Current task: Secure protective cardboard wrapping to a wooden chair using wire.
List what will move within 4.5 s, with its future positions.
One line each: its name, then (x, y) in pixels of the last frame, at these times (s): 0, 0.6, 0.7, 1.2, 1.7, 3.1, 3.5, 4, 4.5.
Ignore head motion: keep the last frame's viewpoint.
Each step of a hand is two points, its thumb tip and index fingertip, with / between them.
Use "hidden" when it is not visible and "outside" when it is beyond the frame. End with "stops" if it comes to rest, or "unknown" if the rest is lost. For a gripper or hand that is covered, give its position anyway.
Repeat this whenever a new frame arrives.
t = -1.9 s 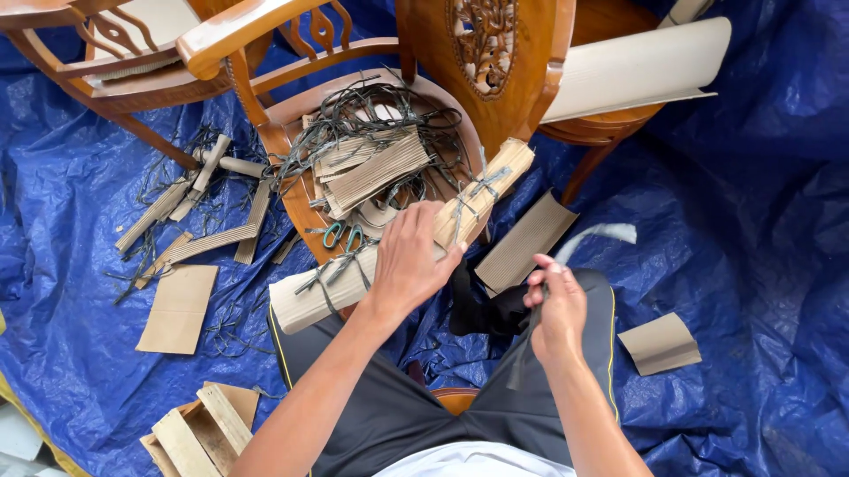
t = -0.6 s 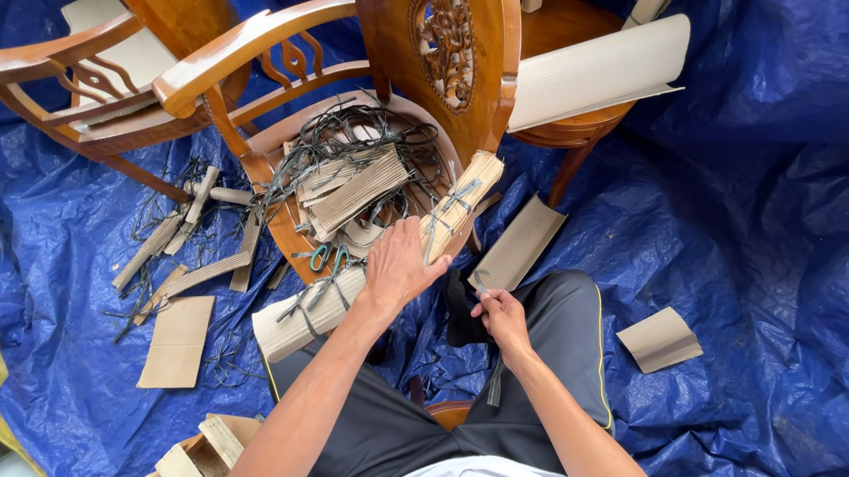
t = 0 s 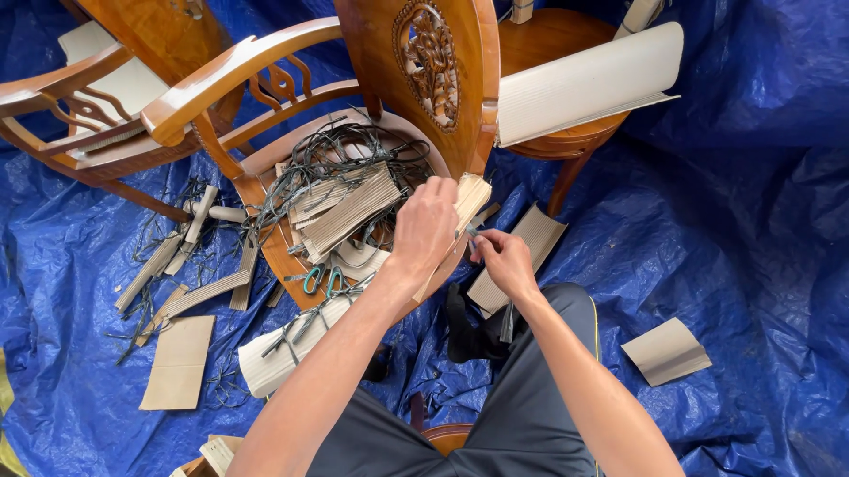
grey plastic tie strip: (476, 244) (479, 245) (468, 229) (471, 212) (459, 197) (470, 198) (466, 197) (447, 215) (464, 221)
left hand: (450, 206)/(451, 197) (444, 203)/(445, 217) (448, 201)/(449, 213) (455, 197)/(448, 193) (460, 214)/(459, 210) (466, 208)/(464, 199) (446, 219)/(434, 176) (450, 216)/(449, 204) (457, 202)/(450, 218)
right hand: (480, 238)/(471, 241) (459, 221)/(463, 230) (461, 222)/(463, 233) (487, 217)/(487, 231) (465, 190)/(467, 207) (461, 211)/(459, 212) (467, 198)/(461, 210) (460, 215)/(456, 206) (454, 221)/(458, 211)

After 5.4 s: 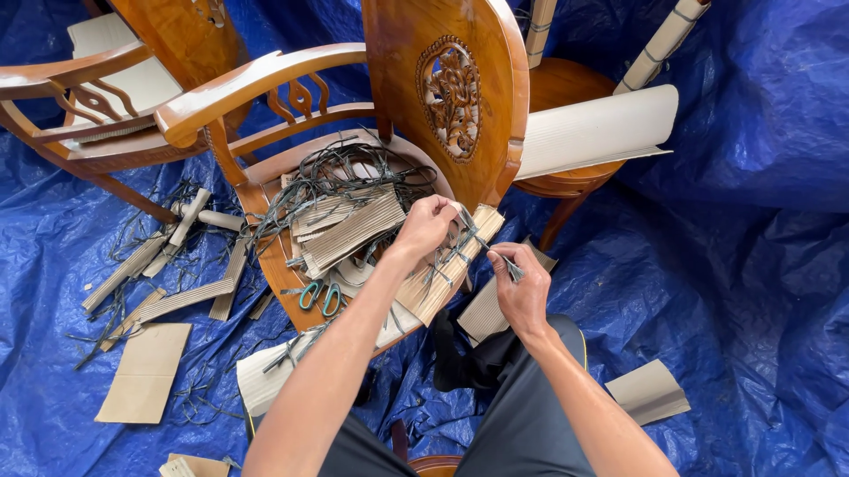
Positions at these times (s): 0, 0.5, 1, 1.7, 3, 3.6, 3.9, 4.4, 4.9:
grey plastic tie strip: (478, 238) (479, 237) (472, 231) (461, 221) (481, 209) (479, 222) (480, 227) stops
left hand: (454, 204)/(455, 211) (467, 210)/(465, 207) (456, 193)/(456, 204) (454, 206)/(451, 209) (462, 199)/(472, 193) (472, 225)/(459, 202) (467, 215)/(473, 208) (470, 222)/(470, 218) (460, 213)/(459, 209)
right hand: (490, 251)/(495, 249) (491, 248)/(493, 248) (494, 250)/(492, 254) (472, 206)/(478, 205) (476, 217)/(481, 228) (480, 226)/(483, 218) (485, 226)/(484, 214) (479, 221)/(482, 215) (487, 256)/(494, 243)

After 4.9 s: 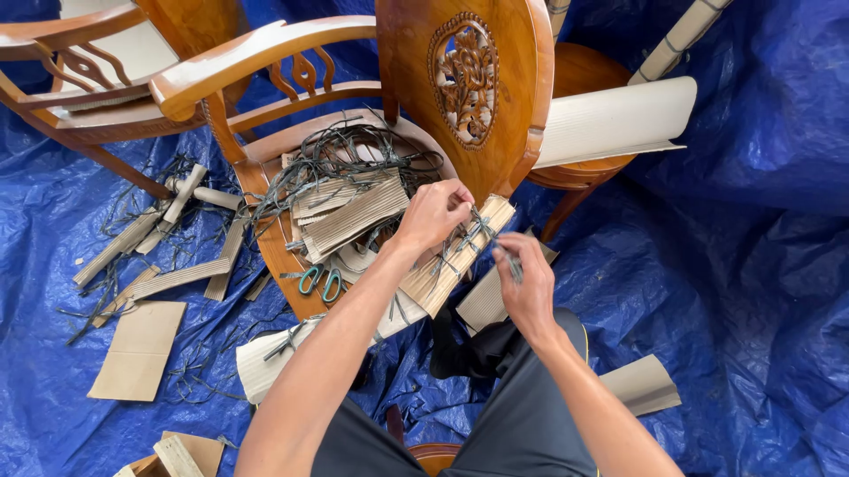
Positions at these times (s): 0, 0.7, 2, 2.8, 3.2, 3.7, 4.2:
grey plastic tie strip: hidden hidden hidden (369, 231) (372, 231) (386, 248) (383, 244)
left hand: (467, 208)/(465, 204) (259, 292)/(254, 279) (362, 267)/(363, 255) (363, 240)/(360, 240) (363, 241)/(359, 238) (379, 255)/(375, 251) (376, 253)/(370, 245)
right hand: (494, 253)/(502, 241) (437, 291)/(439, 289) (403, 226)/(416, 236) (395, 229)/(401, 232) (399, 233)/(407, 237) (401, 244)/(396, 233) (401, 242)/(398, 231)

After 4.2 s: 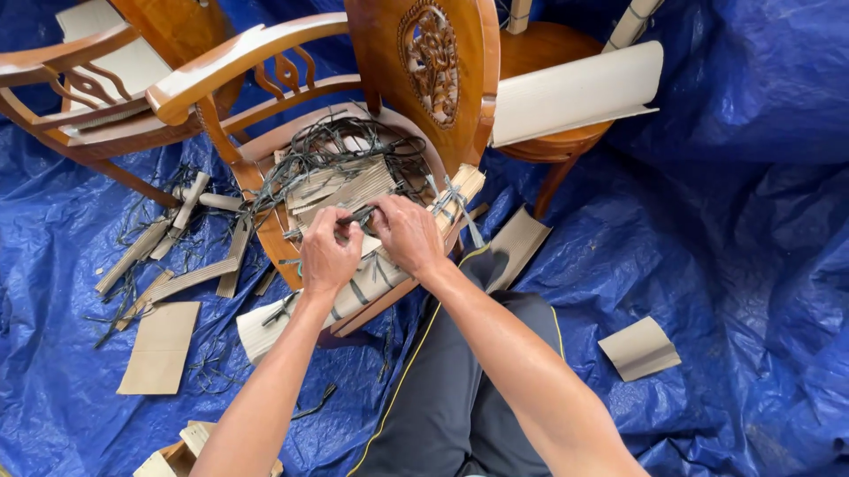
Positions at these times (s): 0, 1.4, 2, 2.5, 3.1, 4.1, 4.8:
grey plastic tie strip: (359, 216) (484, 273) (439, 265) (433, 245) (395, 219) (385, 241) (377, 256)
left hand: (354, 225)/(348, 218) (372, 231)/(368, 224) (430, 256)/(406, 233) (402, 225)/(408, 225) (391, 212)/(392, 216) (382, 243)/(388, 227) (374, 233)/(383, 219)
right hand: (375, 212)/(373, 202) (483, 288)/(470, 291) (436, 259)/(434, 262) (427, 243)/(423, 249) (438, 267)/(433, 266) (413, 238)/(409, 231) (396, 254)/(396, 252)

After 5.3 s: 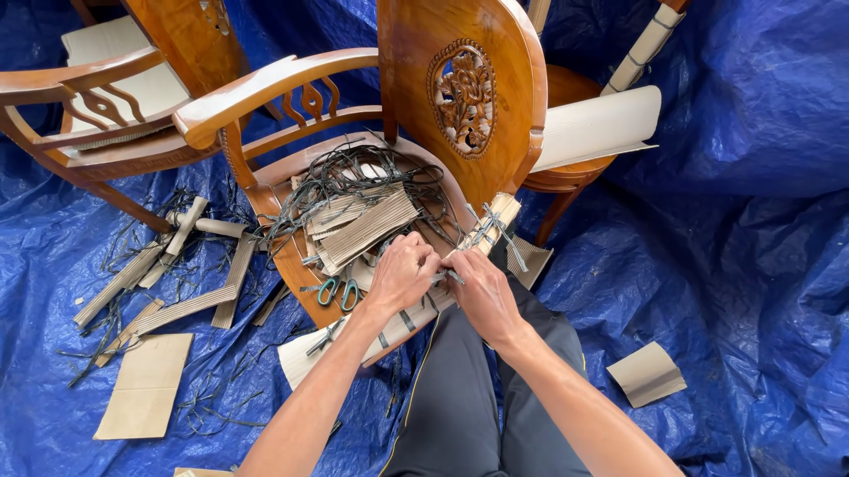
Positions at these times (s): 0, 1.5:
grey plastic tie strip: (443, 273) (442, 254)
left hand: (439, 258)/(433, 267) (426, 233)/(420, 239)
right hand: (448, 280)/(446, 264) (461, 259)/(458, 262)

